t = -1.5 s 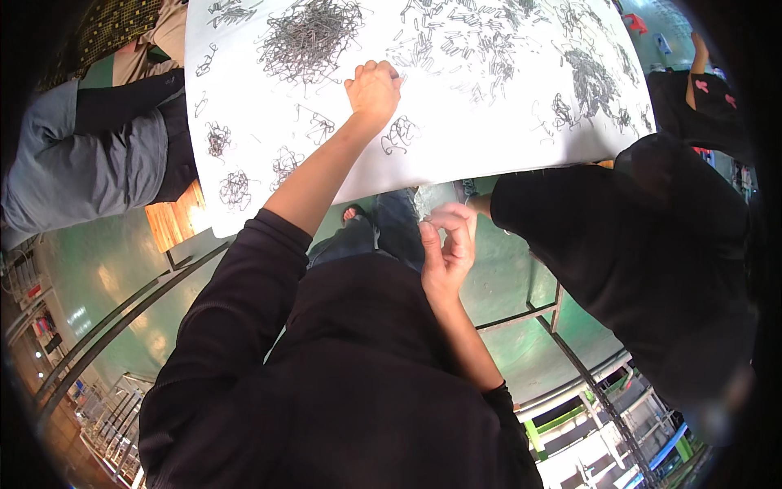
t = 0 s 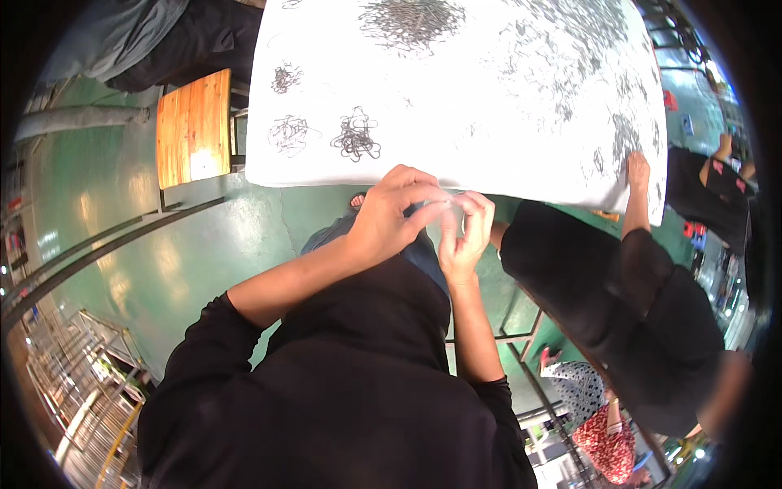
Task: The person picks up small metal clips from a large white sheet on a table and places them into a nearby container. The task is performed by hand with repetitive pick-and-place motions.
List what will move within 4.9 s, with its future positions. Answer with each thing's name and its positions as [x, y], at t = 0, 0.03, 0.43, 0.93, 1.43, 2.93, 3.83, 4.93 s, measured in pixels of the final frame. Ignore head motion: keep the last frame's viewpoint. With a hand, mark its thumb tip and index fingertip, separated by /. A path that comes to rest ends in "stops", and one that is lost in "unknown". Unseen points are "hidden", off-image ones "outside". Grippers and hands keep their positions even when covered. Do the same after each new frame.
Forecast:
chain of linked metal clips: [450, 204] [454, 202] [441, 205] [442, 204] [436, 203] [476, 207] [445, 201] [484, 217]
small metal wire hook: hidden hidden [405, 101] [448, 109] [452, 142] hidden hidden hidden
small metal wire hook: hidden hidden hidden hidden hidden hidden [449, 139] [502, 209]
left hand: [436, 207]/[444, 198] [435, 206]/[443, 197] [432, 212]/[436, 201] [430, 212]/[435, 201] [422, 206]/[433, 199] [486, 107]/[485, 100] [437, 210]/[439, 203] [471, 215]/[480, 204]
right hand: [448, 202]/[456, 196] [451, 198]/[459, 191] [411, 90]/[416, 93] [449, 112]/[450, 112] [449, 146]/[454, 144] [482, 218]/[490, 214] [458, 143]/[456, 144] [501, 214]/[503, 213]

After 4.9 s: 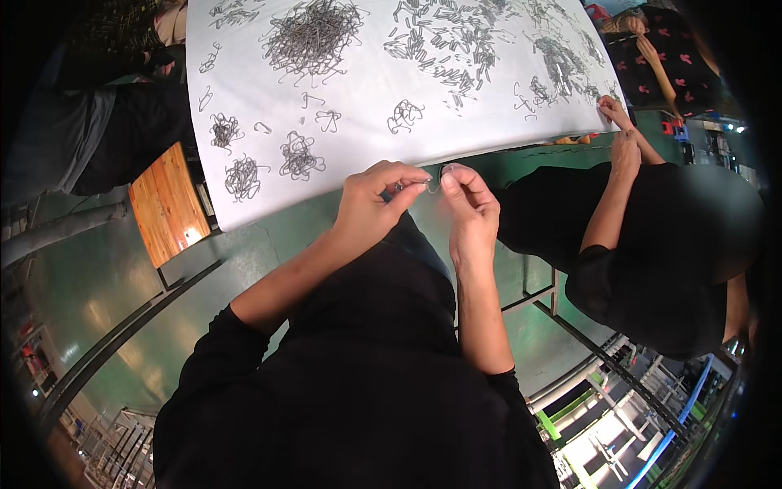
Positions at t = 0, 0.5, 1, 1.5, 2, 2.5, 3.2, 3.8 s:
chain of linked metal clips: [431, 185] [436, 179] [431, 176] [420, 185] [401, 202] [399, 199] [412, 195] [426, 183]
small metal wire hook: hidden hidden hidden hidden hidden [345, 111] [424, 178] hidden
left hand: [419, 188]/[423, 174] [402, 114]/[402, 100] [385, 67]/[383, 62] [418, 175]/[418, 170] [391, 207]/[392, 198] [388, 209]/[388, 199] [400, 203]/[404, 191] [410, 108]/[411, 98]
right hand: [445, 175]/[448, 174] [452, 182]/[460, 182] [442, 188]/[450, 185] [418, 187]/[424, 186] [389, 151]/[389, 148] [349, 109]/[350, 109] [426, 192]/[422, 188] [447, 193]/[452, 191]

